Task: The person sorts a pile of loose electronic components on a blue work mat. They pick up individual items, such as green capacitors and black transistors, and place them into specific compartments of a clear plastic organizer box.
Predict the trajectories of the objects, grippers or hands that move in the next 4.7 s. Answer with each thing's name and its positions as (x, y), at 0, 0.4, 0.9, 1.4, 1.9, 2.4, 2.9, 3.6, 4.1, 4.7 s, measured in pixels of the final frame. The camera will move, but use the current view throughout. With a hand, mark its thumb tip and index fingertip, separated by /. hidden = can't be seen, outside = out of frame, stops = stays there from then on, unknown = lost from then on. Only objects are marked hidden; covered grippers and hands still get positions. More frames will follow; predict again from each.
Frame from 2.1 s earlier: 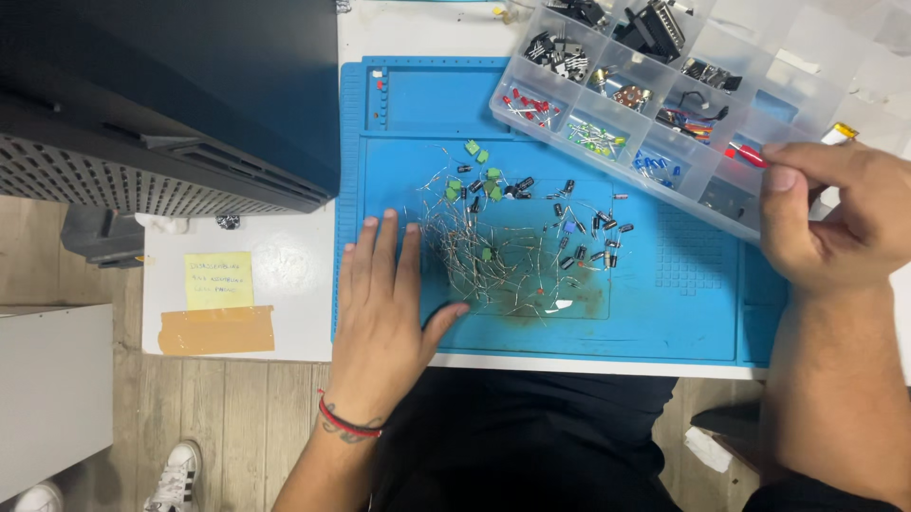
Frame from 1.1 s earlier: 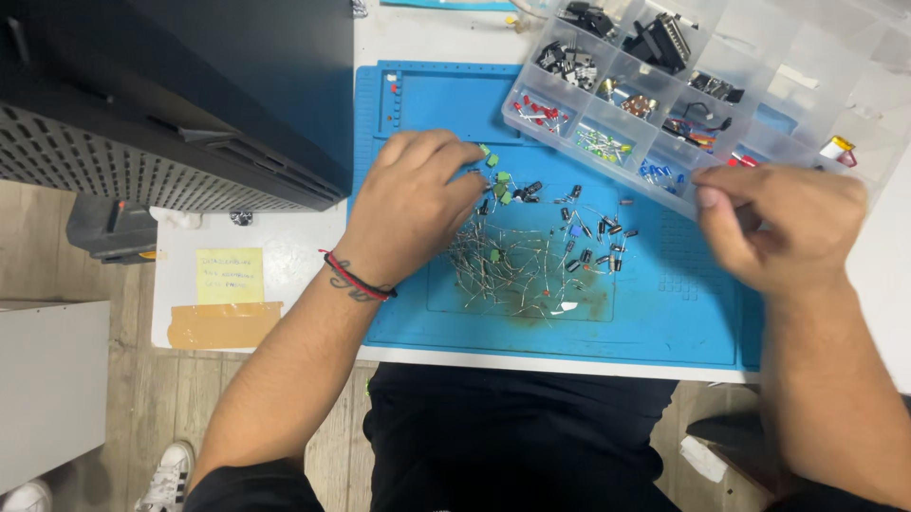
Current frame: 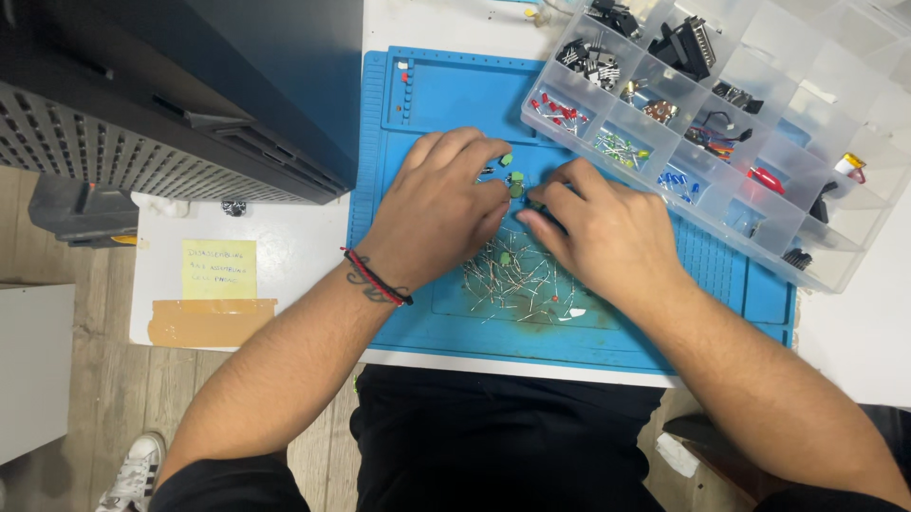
left hand: (496, 204)/(495, 198) (496, 205)/(497, 200) (496, 187)/(491, 196) (488, 182)/(492, 189) (490, 174)/(500, 149) (492, 174)/(503, 170) (499, 183)/(505, 177) (507, 200)/(517, 192) (509, 196)/(526, 189) (526, 205)/(534, 191)
right hand: (530, 211)/(539, 202) (537, 205)/(540, 200) (536, 204)/(540, 202) (534, 206)/(535, 200) (541, 203)/(543, 205) (534, 197)/(516, 199) (537, 203)/(526, 208) (544, 193)/(529, 191) (549, 192)/(542, 187) (577, 198)/(575, 193)

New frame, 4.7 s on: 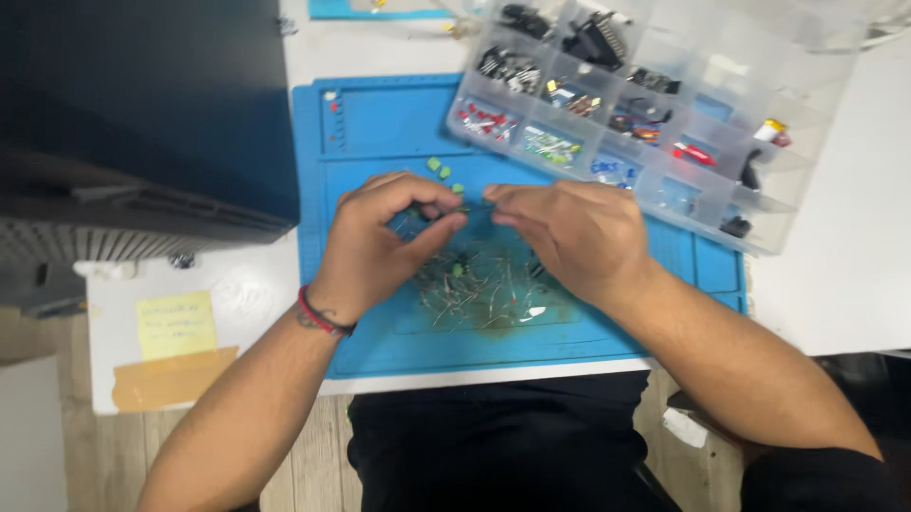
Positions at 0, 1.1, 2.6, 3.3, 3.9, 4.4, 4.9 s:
green disc capacitor: hidden hidden hidden hidden hidden (510, 262) (814, 195)
left hand: (459, 218)/(461, 204) (487, 250)/(495, 253) (470, 238)/(503, 248) (489, 250)/(498, 246) (484, 246)/(500, 252) (499, 261)/(514, 254) (483, 241)/(477, 234)
right hand: (497, 206)/(496, 202) (837, 140)/(809, 157) (608, 216)/(612, 222) (866, 110)/(878, 95) (569, 245)/(577, 232) (516, 258)/(518, 258) (808, 202)/(786, 197)

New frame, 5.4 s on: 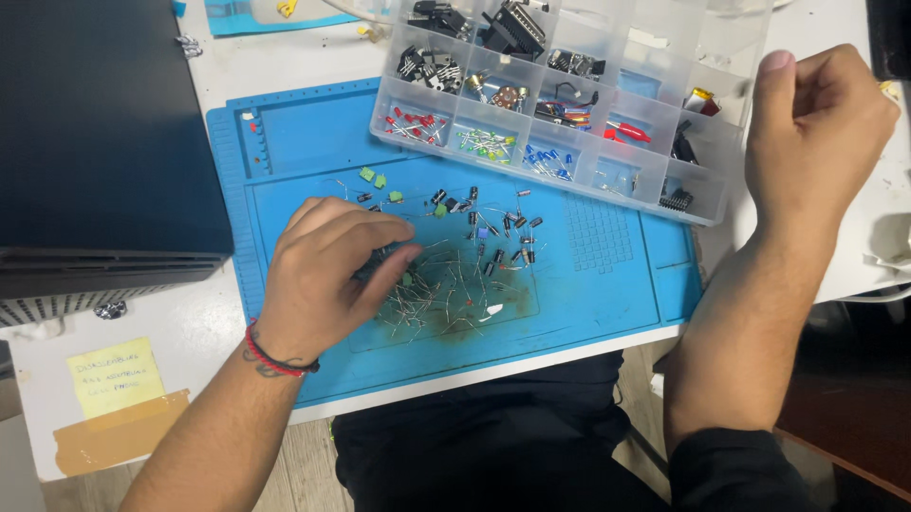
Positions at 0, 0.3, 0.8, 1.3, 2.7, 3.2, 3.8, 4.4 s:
small black transistor: hidden hidden hidden hidden (373, 214) (410, 247) (412, 242) (435, 241)
left hand: (415, 249)/(409, 239) (400, 236)/(392, 228) (359, 210)/(346, 199) (319, 194)/(309, 172) (370, 224)/(367, 217) (403, 258)/(400, 243) (393, 252)/(397, 244) (394, 248)/(384, 236)
right hand: (781, 50)/(784, 103) (844, 53)/(806, 101) (763, 121)/(739, 139) (438, 474)/(370, 392) (420, 261)/(414, 217) (428, 244)/(421, 239) (429, 249)/(419, 225) (439, 238)/(428, 229)

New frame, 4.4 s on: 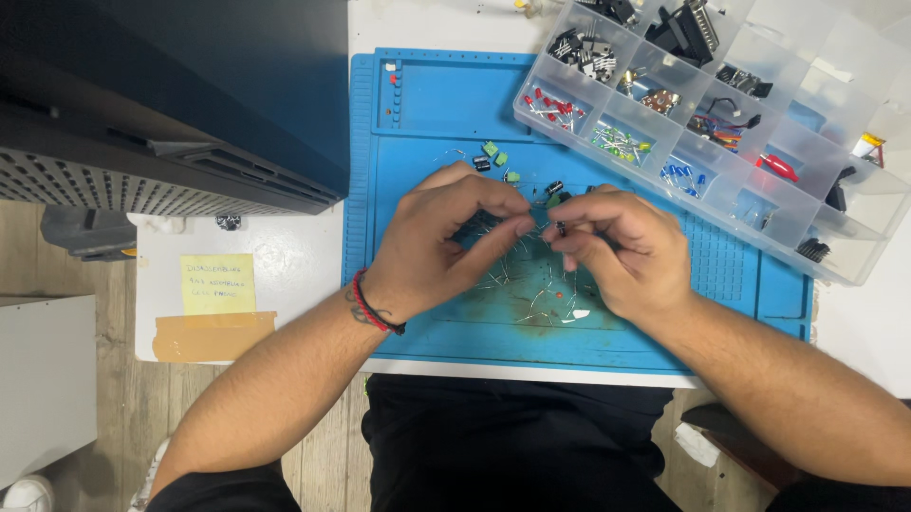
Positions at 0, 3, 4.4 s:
left hand: (528, 226)/(523, 212) (475, 171)/(475, 154) (469, 168)/(463, 153)
right hand: (563, 227)/(558, 216) outside (611, 247)/(661, 212)

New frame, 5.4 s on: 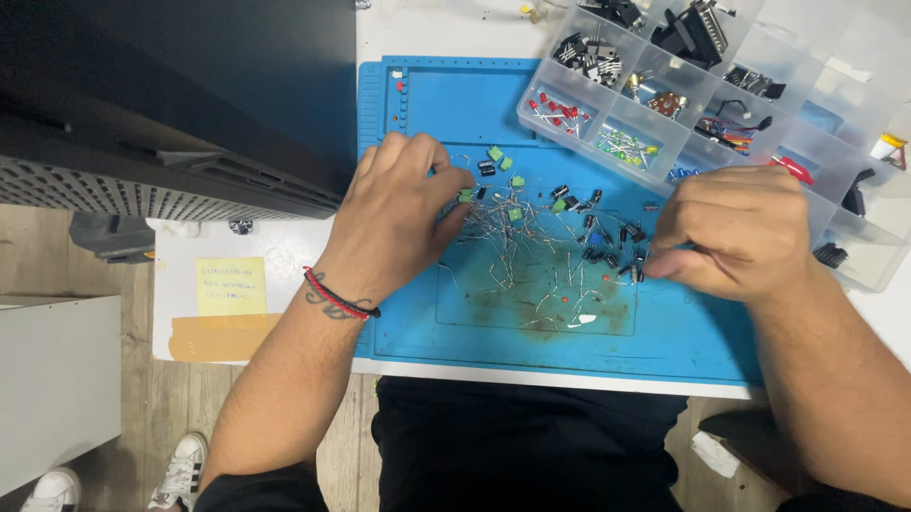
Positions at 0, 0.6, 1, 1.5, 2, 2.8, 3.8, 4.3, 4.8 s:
small blue trimmer potentiometer: (595, 239) (595, 239) (596, 241) (598, 244) (690, 164) (691, 156) hidden hidden hidden
green terminal block: (465, 195) (468, 191) (484, 198) (495, 206) hidden hidden hidden hidden hidden
left hand: (460, 208)/(463, 189) (458, 199)/(467, 192) (472, 205)/(485, 199) (482, 211)/(497, 201) (466, 207)/(500, 200) (480, 204)/(498, 202) (488, 211)/(498, 207) (481, 209)/(491, 198) (480, 212)/(491, 198)
right hand: (650, 271)/(668, 254) (593, 258)/(598, 229) (598, 259)/(591, 228) (604, 252)/(602, 233) (677, 169)/(700, 172) (690, 157)/(693, 152) outside/(822, 94) unknown

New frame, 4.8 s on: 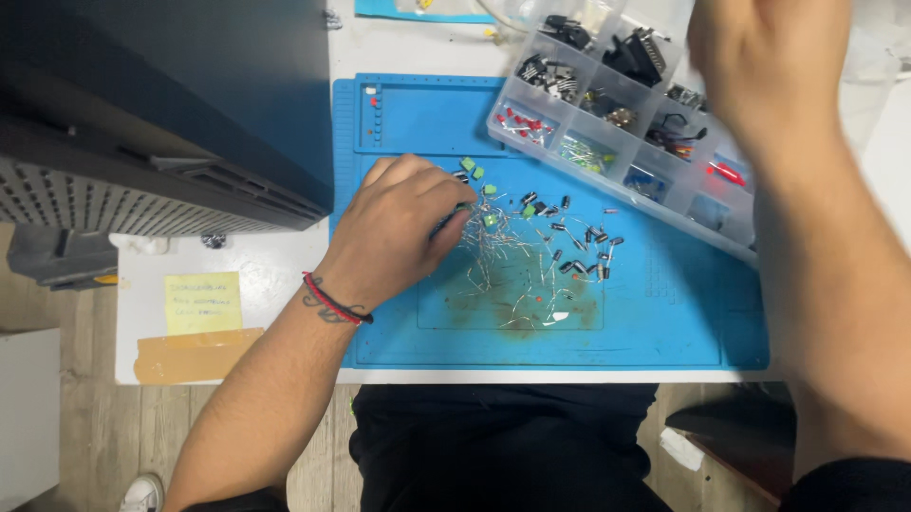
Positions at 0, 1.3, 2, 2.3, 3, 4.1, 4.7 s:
green terminal block: (490, 220) (490, 220) (490, 220) (500, 228) (524, 245) (524, 271) (524, 271)
green terminal block: (528, 210) hidden hidden hidden (536, 239) (514, 261) (514, 261)
green terminal block: hidden hidden hidden (453, 211) hidden (503, 270) (503, 270)
left hand: (459, 219)/(469, 205) (446, 215)/(449, 201) (429, 210)/(433, 203) (452, 221)/(459, 201) (493, 261)/(495, 254) (477, 222)/(480, 197) (468, 188)/(480, 166)

